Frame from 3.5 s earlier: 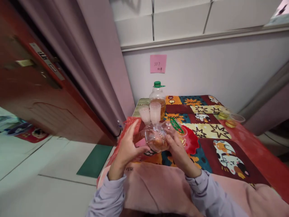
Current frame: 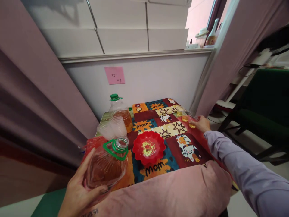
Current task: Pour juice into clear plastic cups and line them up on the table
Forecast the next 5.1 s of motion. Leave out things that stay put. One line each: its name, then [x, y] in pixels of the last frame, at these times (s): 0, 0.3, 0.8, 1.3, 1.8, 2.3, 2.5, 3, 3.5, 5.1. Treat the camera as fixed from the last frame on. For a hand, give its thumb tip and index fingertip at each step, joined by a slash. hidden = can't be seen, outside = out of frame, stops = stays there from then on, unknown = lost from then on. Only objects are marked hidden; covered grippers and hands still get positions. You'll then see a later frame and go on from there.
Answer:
open juice bottle with pink label and green handle: hidden [109, 167] [116, 167] [109, 171] [107, 172] [106, 169] [106, 170] [108, 172] [107, 179] [98, 176]
clear plastic cup: [193, 122] [194, 124] [186, 126] stops
clear plastic cup: hidden hidden hidden [113, 128] [110, 123] [147, 144] [148, 146] [142, 148] [139, 159] [139, 159]
right hand: [189, 122]/[196, 119] [188, 122]/[199, 115] [134, 121]/[133, 120] [119, 127]/[121, 130] [117, 118]/[120, 119] [150, 140]/[152, 143] [150, 144]/[151, 146] [143, 139]/[144, 138] [109, 150]/[106, 153] [125, 165]/[121, 156]

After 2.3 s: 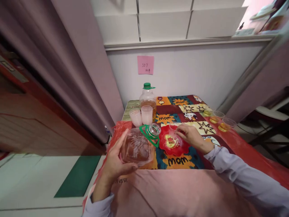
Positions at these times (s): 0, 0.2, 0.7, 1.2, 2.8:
open juice bottle with pink label and green handle: [139, 146] [138, 147] [140, 149] [140, 154] [132, 150]
clear plastic cup: [173, 134] [173, 136] [173, 136] [169, 145] [169, 145]
left hand: [137, 166]/[126, 131] [138, 166]/[126, 131] [137, 173]/[127, 134] [137, 184]/[125, 139] [128, 173]/[120, 135]
right hand: [175, 131]/[177, 134] [173, 135]/[174, 137] [172, 129]/[171, 128] [135, 132]/[132, 134] [154, 148]/[149, 139]

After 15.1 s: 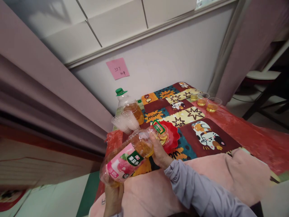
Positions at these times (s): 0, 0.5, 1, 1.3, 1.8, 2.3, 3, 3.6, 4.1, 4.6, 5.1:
clear plastic cup: [162, 134] [162, 134] [162, 134] [162, 134] [161, 136] [162, 130] [226, 112] [224, 112] [221, 118] stops
right hand: [150, 132]/[145, 132] [148, 136]/[145, 133] [142, 142]/[140, 136] [132, 160]/[128, 141] [160, 134]/[163, 123] [159, 132]/[162, 123] [220, 112]/[230, 105] [218, 112]/[228, 105] [208, 104]/[216, 95] [131, 122]/[128, 119] [131, 122]/[133, 123]

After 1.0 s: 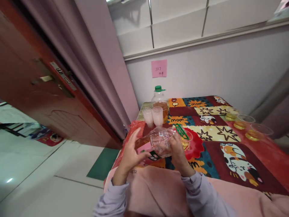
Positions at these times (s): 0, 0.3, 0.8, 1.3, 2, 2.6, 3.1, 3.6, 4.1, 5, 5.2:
open juice bottle with pink label and green handle: [156, 143] [156, 141] [155, 143] [154, 142] [152, 140] [148, 141] [153, 144] [154, 146] [150, 145] [149, 142] [150, 142]
clear plastic cup: [185, 141] [185, 141] [183, 139] [185, 134] [273, 144] [270, 143] [269, 145] stops
clear plastic cup: hidden hidden hidden hidden hidden hidden hidden [156, 113] [155, 114] [180, 137] [181, 137]
left hand: [148, 152]/[140, 130] [152, 155]/[147, 128] [153, 157]/[146, 129] unknown
right hand: [168, 135]/[164, 130] [161, 144]/[156, 130] [183, 137]/[188, 128] [182, 135]/[186, 127] [264, 141]/[282, 139] [261, 140]/[279, 138] [253, 125]/[267, 120] [160, 116]/[158, 112] [157, 116]/[159, 118] [182, 135]/[184, 139] [183, 137]/[184, 141]

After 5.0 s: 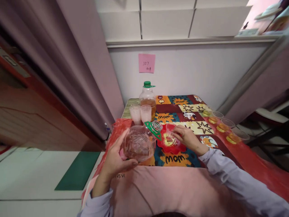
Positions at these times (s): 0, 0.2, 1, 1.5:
open juice bottle with pink label and green handle: [140, 143] [141, 143] [145, 143] [148, 143]
right hand: [171, 132]/[172, 137] [171, 134]/[173, 138] [155, 148]/[149, 129] [156, 140]/[151, 126]

